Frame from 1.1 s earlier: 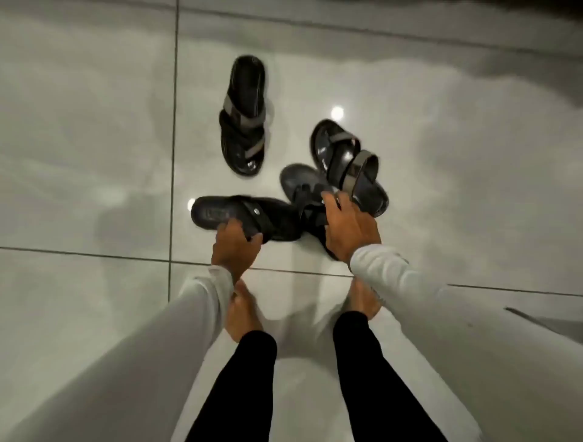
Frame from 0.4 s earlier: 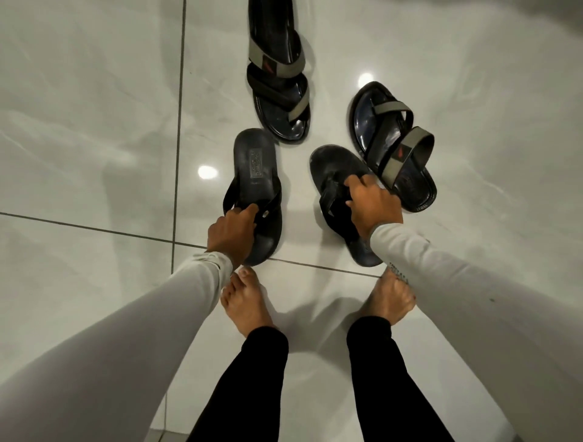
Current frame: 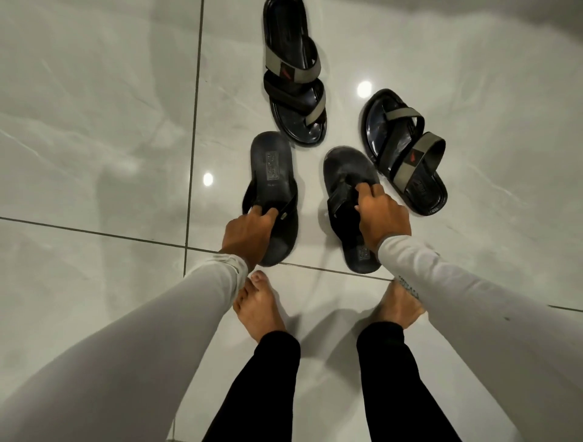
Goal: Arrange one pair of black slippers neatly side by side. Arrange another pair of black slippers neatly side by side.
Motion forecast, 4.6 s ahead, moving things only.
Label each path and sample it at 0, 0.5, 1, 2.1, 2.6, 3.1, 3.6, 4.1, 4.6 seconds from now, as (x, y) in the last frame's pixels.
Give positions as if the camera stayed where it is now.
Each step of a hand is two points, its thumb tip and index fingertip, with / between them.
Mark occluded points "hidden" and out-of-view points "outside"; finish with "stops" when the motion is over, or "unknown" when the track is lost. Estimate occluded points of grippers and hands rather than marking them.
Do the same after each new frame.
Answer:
black flip-flop: (271, 199) (258, 215) (261, 205) (273, 201) stops
black flip-flop: (352, 210) (269, 168) (214, 157) (225, 196) (225, 196) (225, 196) (225, 196) (225, 196) hidden
glossy black sandal with grey straps: (294, 71) (294, 71) (294, 71) (294, 71) (318, 97) (374, 180) (372, 182) (385, 173) (489, 127)
glossy black sandal with grey straps: (404, 152) (404, 152) (404, 152) (404, 148) (434, 158) (437, 177) (450, 176) (477, 168) outside
left hand: (270, 230)/(270, 213) (164, 196)/(154, 174) (194, 205)/(184, 165) (280, 128)/(275, 94) (339, 122)/(334, 109) (413, 193)/(407, 189) (387, 210)/(384, 154) (435, 184)/(449, 134) outside
right hand: (363, 211)/(365, 190) (270, 184)/(250, 170) (252, 196)/(239, 163) (388, 176)/(412, 145) (445, 173)/(441, 154) (461, 198)/(448, 170) (460, 210)/(473, 148) (463, 205)/(484, 151) outside

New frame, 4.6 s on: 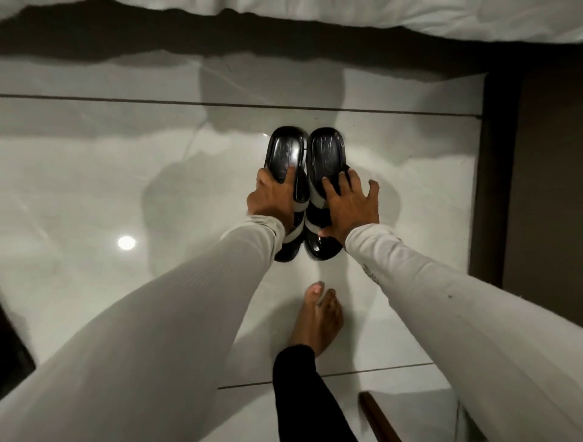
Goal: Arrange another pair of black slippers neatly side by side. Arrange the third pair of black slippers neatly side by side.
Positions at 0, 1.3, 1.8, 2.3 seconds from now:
black flip-flop: (11, 351) outside (11, 242) (10, 191)
glossy black sandal with grey straps: (286, 193) (362, 200) stops
glossy black sandal with grey straps: (326, 193) hidden hidden (171, 247)
left hand: (289, 216)/(289, 163) outside outside outside
right hand: (319, 233)/(327, 176) outside outside outside

